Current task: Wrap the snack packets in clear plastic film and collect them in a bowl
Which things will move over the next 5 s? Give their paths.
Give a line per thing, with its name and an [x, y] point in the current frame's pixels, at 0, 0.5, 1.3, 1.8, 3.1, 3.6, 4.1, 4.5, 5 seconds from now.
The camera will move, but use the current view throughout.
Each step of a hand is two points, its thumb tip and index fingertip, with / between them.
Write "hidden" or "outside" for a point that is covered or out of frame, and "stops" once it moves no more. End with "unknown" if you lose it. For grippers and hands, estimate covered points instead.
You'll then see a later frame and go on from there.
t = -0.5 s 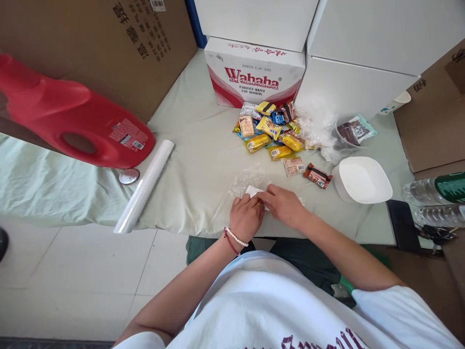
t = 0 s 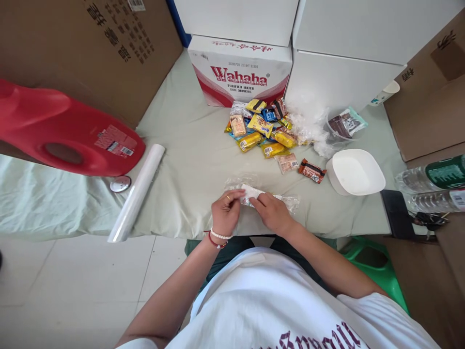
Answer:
yellow and white snack packet: [254, 195] [254, 198] [252, 195] [261, 198] [256, 194] [252, 185] [285, 198] [357, 169] [378, 110]
clear plastic film sheet: [260, 193] [264, 196] [261, 196] [271, 200] [257, 193] [253, 184] [285, 198] [357, 169] [378, 110]
left hand: [238, 198]/[246, 193] [243, 185]/[253, 188] [237, 190]/[233, 191] [260, 217]/[262, 196] [239, 224]/[250, 212] [231, 208]/[229, 197] [272, 211]/[270, 202] [233, 201]/[232, 198] [210, 211]/[213, 205]
right hand: [256, 207]/[248, 200] [258, 204]/[253, 206] [252, 208]/[243, 202] [258, 219]/[250, 217] [251, 206]/[251, 193] [256, 191]/[256, 192] [295, 198]/[293, 194] [359, 165]/[362, 166] [385, 107]/[380, 108]

